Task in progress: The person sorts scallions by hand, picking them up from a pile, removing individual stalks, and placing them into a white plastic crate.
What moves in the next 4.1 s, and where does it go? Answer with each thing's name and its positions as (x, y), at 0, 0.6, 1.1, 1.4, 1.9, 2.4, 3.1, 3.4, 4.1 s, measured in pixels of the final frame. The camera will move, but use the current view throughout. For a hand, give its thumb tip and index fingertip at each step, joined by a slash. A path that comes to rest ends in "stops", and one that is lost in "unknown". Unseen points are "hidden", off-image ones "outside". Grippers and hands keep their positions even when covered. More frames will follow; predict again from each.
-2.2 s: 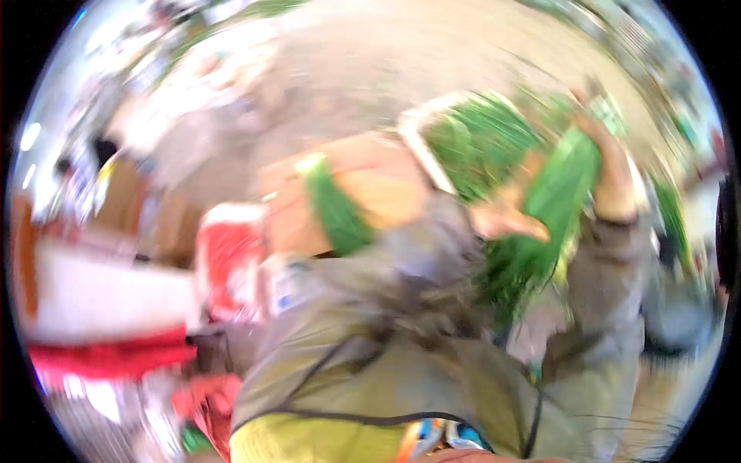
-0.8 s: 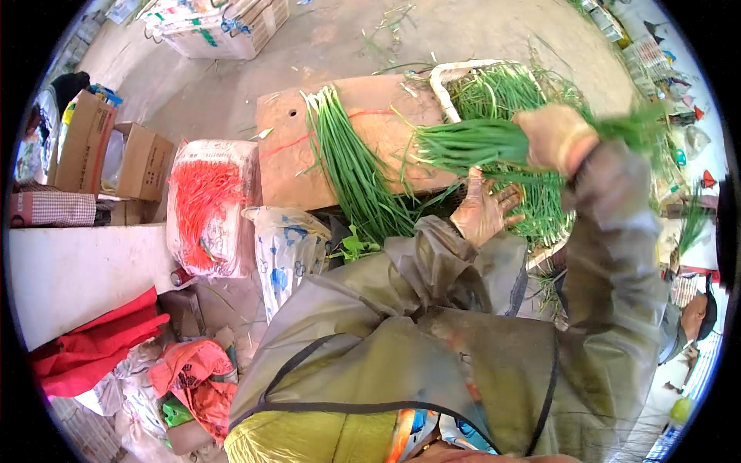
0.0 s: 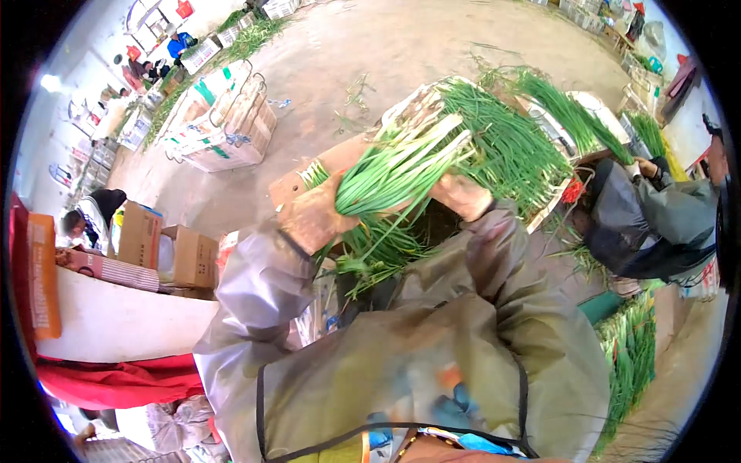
bunch of green scallions: (388, 176) (382, 220) (348, 266) (323, 267) (329, 271) (340, 269) (342, 274) (352, 269) (354, 271)
left hand: (354, 216)/(346, 174) (345, 265)/(340, 213) (342, 328)/(344, 290) (320, 317)/(342, 295) (313, 291)/(350, 277) (323, 291)/(355, 281) (336, 304)/(344, 286) (348, 315)/(348, 289) (344, 323)/(347, 296)
right hand: (443, 182)/(414, 164) (453, 155)/(409, 149) (501, 117)/(489, 119) (456, 201)/(453, 185) (369, 259)/(369, 264) (369, 242)/(368, 239) (371, 257)/(368, 243) (386, 243)/(377, 237) (472, 170)/(470, 165)

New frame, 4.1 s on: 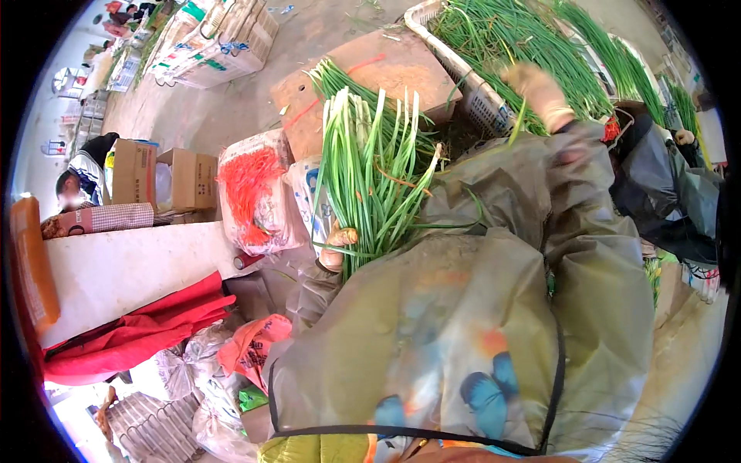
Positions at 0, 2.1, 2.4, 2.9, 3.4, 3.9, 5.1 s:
bunch of green scallions: (368, 179) (356, 188) (333, 179) (310, 194) (327, 175) (307, 182) (338, 177)
left hand: (358, 240)/(360, 208) (341, 243)/(346, 201) (330, 232)/(325, 185) (312, 231)/(327, 184) (329, 229)/(348, 180) (310, 228)/(319, 178) (343, 222)/(348, 173)
right hand: (510, 74)/(507, 69) (435, 135)/(432, 148) (442, 95)/(431, 100) (444, 85)/(440, 91) (391, 84)/(388, 88) (442, 67)/(448, 61) (417, 119)/(412, 129)

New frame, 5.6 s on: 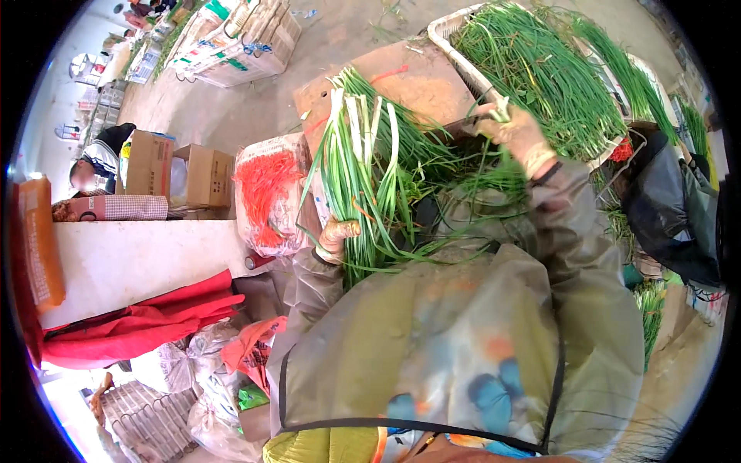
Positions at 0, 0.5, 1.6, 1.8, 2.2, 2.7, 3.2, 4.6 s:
bunch of green scallions: (357, 185) (310, 196) (369, 186) (364, 187) (366, 177) (339, 191) (349, 191) (376, 192)
left hand: (359, 230)/(360, 186) (318, 232)/(330, 190) (368, 219)/(373, 180) (369, 224)/(371, 186) (367, 215)/(368, 185) (336, 212)/(339, 185) (336, 215)/(342, 184) (353, 214)/(366, 179)
right hand: (480, 122)/(479, 114) (483, 62)/(479, 71) (411, 168)/(411, 167) (495, 106)/(486, 110) (414, 149)/(416, 144) (419, 149)/(419, 146) (406, 143)/(407, 140) (395, 164)/(391, 159)

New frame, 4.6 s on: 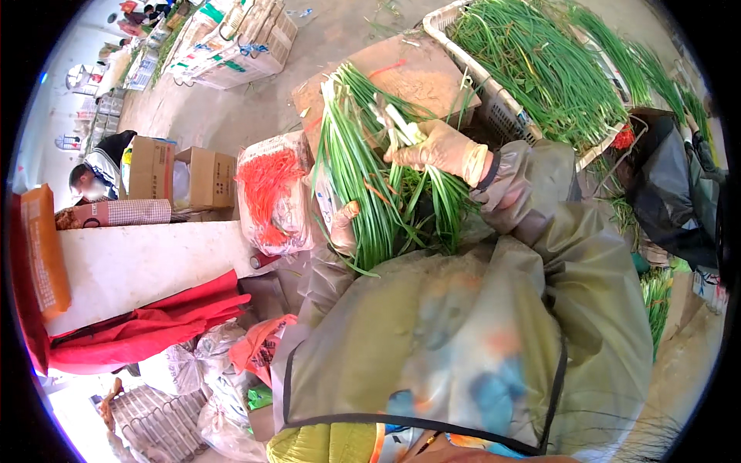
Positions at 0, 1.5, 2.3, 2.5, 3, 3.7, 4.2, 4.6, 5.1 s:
bunch of green scallions: (376, 185) (386, 172) (422, 171) (418, 176) (427, 179) (483, 142) (464, 172) (449, 182) (495, 167)
left hand: (354, 208)/(366, 172) (386, 213)/(364, 165) (405, 215)/(385, 172) (390, 201)/(389, 162) (409, 158)/(411, 148) (364, 156)/(364, 143) (393, 166)/(396, 143) (399, 179)/(404, 159) (386, 177)/(383, 156)
right hand: (394, 156)/(391, 151) (449, 81)/(447, 77) (417, 124)/(414, 114) (415, 134)/(405, 121) (423, 147)/(405, 122) (510, 51)/(508, 50) (441, 115)/(434, 106) (418, 153)/(411, 135) (491, 97)/(489, 90)

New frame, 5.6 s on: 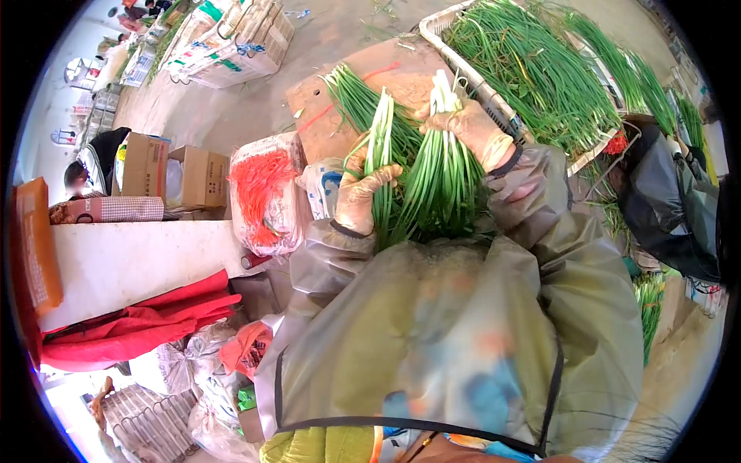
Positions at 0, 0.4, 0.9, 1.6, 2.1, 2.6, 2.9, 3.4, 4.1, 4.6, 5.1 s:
bunch of green scallions: (438, 168) (440, 169) (456, 168) (456, 171) (455, 158) (484, 157) (471, 175) (501, 145) (464, 170) (524, 134) (509, 138)
left hand: (394, 172)/(383, 147) (352, 164)/(348, 153) (350, 151)/(367, 144) (395, 174)/(382, 157) (407, 176)/(394, 160) (377, 201)/(378, 176) (416, 181)/(403, 160) (369, 156)/(363, 143) (370, 148)/(389, 164) (400, 173)/(397, 156) (475, 106)/(479, 100)
right hand: (423, 118)/(421, 110) (440, 103)/(446, 95) (453, 114)/(445, 101) (448, 126)/(441, 119) (406, 151)/(415, 137) (474, 92)/(483, 84) (449, 131)/(447, 122) (532, 69)/(521, 60) (445, 112)/(432, 98) (521, 57)/(511, 48) (491, 80)/(486, 67)

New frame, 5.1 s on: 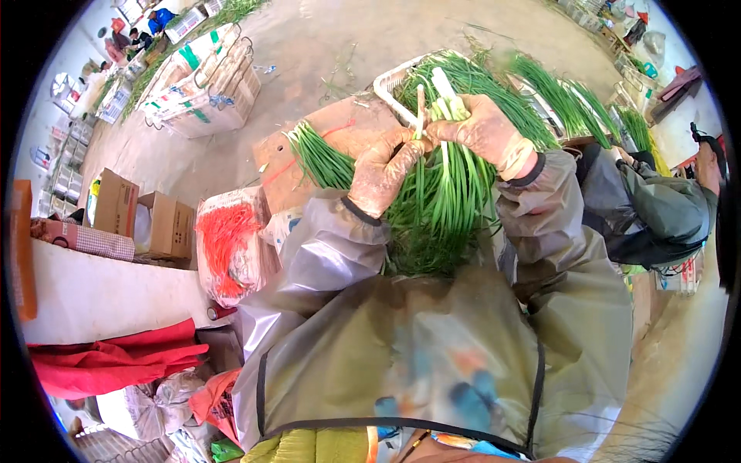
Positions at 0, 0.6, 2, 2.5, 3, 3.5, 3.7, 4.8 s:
bunch of green scallions: (449, 174) (458, 170) (442, 160) (462, 94) (355, 208) (351, 235) (348, 233) (330, 166)
left hand: (419, 150)/(424, 145) (394, 180)/(403, 182) (399, 216)/(411, 217) (336, 166)/(328, 132) (352, 164)/(366, 151) (338, 185)/(358, 175) (348, 184)/(366, 171) (361, 193)/(362, 165)
right hand: (430, 127)/(428, 117) (442, 110)/(443, 101) (435, 87)/(420, 78) (440, 19)/(427, 10) (323, 131)/(345, 87) (306, 160)/(304, 152) (326, 112)/(324, 117) (474, 137)/(462, 135)

